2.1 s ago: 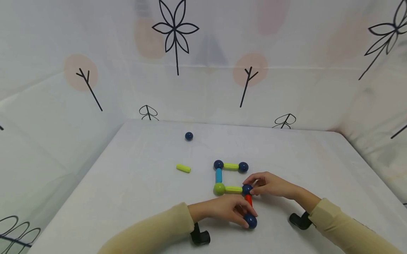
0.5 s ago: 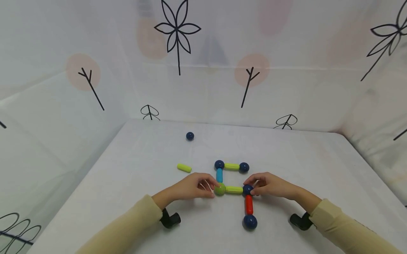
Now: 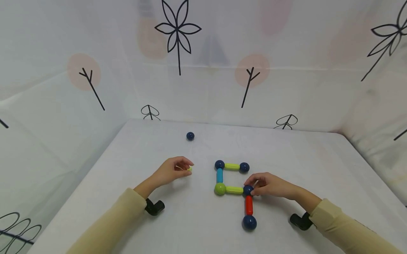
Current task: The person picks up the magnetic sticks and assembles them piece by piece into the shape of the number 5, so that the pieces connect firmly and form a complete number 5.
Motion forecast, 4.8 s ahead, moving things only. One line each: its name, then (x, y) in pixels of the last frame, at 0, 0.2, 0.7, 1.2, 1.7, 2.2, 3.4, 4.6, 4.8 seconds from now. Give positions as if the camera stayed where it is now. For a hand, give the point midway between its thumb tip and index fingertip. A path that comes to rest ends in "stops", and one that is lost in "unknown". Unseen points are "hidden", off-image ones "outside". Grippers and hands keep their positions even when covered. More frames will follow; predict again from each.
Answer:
lime green magnetic stick: (185, 168) (185, 168) (185, 168) (185, 168) (187, 172) (197, 186) (224, 208) (239, 221) (239, 221)
left hand: (197, 170) (192, 165) (188, 163) (190, 169) (193, 173) (203, 187) (229, 208) (245, 221) (243, 220)

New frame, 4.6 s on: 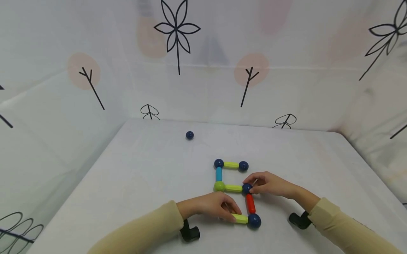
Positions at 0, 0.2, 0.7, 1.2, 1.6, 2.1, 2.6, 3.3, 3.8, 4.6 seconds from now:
dark blue magnetic ball: (189, 135) (189, 135) (189, 135) (189, 135) (189, 135) (189, 135) (189, 135) (189, 135) (190, 136) (193, 143)
left hand: (244, 218) (242, 218) (233, 207) (216, 180) (206, 164) (197, 146) (194, 135) (195, 133) (196, 133) (200, 141)

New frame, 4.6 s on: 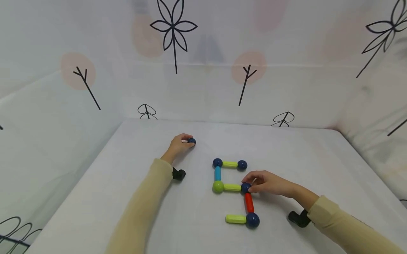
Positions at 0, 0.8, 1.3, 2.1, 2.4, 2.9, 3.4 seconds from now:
dark blue magnetic ball: (191, 143) (196, 162) (204, 179) (215, 204) (218, 209) (221, 213) hidden
left hand: (198, 141) (203, 161) (210, 180) (222, 204) (224, 209) (227, 214) unknown
right hand: (251, 187) (252, 187) (255, 188) (261, 204) (260, 212) (259, 219) (259, 218)

